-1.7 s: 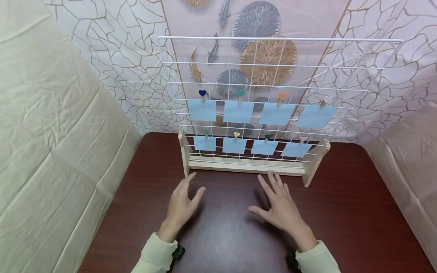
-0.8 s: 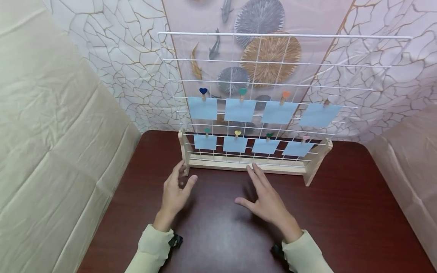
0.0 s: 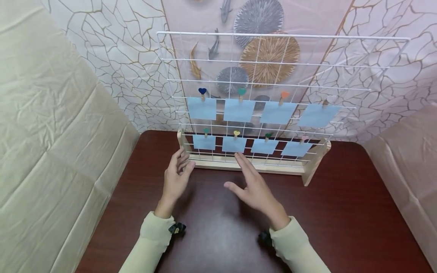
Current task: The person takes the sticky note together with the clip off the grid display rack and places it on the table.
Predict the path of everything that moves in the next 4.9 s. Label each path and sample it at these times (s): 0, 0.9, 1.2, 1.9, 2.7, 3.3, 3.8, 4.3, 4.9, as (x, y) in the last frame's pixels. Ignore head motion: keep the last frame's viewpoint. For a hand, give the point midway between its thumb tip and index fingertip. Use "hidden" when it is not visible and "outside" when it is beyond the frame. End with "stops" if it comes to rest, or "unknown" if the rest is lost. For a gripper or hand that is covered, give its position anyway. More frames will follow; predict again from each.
left hand: (194, 154) (196, 149) (198, 148) (198, 145) (198, 141) (199, 140) (200, 143) stops
right hand: (234, 168) (219, 148) (214, 144) (208, 138) (209, 133) stops

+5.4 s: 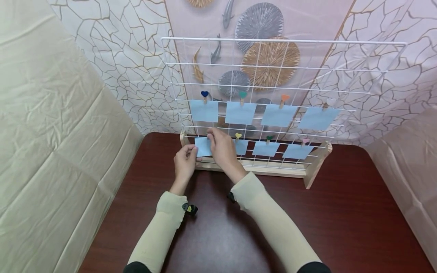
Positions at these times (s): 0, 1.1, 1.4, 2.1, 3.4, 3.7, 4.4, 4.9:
light blue sticky note: (204, 147) (201, 151) (199, 156) (195, 163) (190, 175) (188, 177) (186, 183) (185, 188)
teal heart wooden clip: (209, 136) (214, 140) (219, 144) (230, 153) (258, 175) (263, 179) (275, 188) (278, 197)
left hand: (202, 147) (197, 152) (194, 156) (190, 162) (185, 174) (183, 176) (181, 182) (181, 187)
right hand: (212, 132) (218, 136) (222, 140) (233, 150) (264, 170) (269, 173) (280, 181) (284, 189)

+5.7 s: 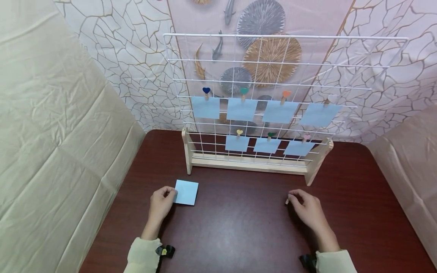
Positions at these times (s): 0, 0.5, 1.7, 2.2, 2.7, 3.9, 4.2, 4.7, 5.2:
light blue sticky note: (186, 193) (184, 196) (180, 203) (179, 204) (179, 202) stops
teal heart wooden clip: (287, 201) (290, 203) (297, 209) (300, 209) stops
left hand: (181, 191) (181, 194) (179, 203) (175, 204) (174, 203) (174, 200) (175, 199) (175, 196) (175, 185)
right hand: (292, 192) (294, 196) (299, 202) (303, 202) (303, 203) (302, 202) (302, 200) (303, 196) (301, 190)

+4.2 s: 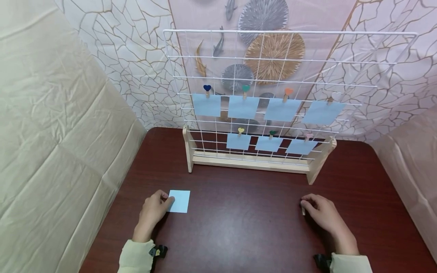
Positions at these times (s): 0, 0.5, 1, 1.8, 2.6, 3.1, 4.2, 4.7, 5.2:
left hand: (175, 198) (176, 195) (176, 184) (183, 177) (198, 170) (205, 167) (219, 155) (224, 150) (228, 148)
right hand: (303, 199) (304, 195) (303, 189) (286, 178) (272, 166) (266, 161) (258, 146) (254, 140) (251, 138)

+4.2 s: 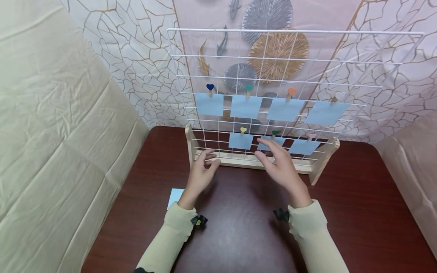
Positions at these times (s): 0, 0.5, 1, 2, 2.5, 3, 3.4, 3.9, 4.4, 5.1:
left hand: (222, 154) (227, 150) (231, 148) (233, 143) (235, 141) (237, 142) (236, 142) stops
right hand: (260, 146) (257, 140) (253, 138) (247, 133) (246, 132) (246, 129) (245, 129) (246, 129) (246, 129) (249, 130)

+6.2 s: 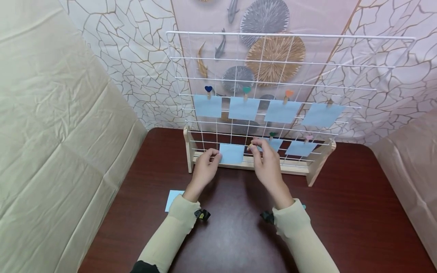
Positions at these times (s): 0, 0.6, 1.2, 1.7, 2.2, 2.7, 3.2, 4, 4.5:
light blue sticky note: (231, 153) (225, 165) (222, 173) (219, 179) (217, 183) (215, 187) (213, 188) (211, 193) (210, 196)
yellow heart wooden clip: (251, 146) (263, 161) (275, 172) (286, 178) (290, 181) (305, 186) (316, 191) (316, 201) (313, 207)
left hand: (225, 155) (220, 166) (217, 173) (214, 178) (213, 182) (211, 186) (209, 187) (207, 191) (206, 193)
right hand: (256, 144) (268, 157) (280, 166) (292, 173) (296, 176) (312, 181) (322, 185) (322, 194) (317, 201)

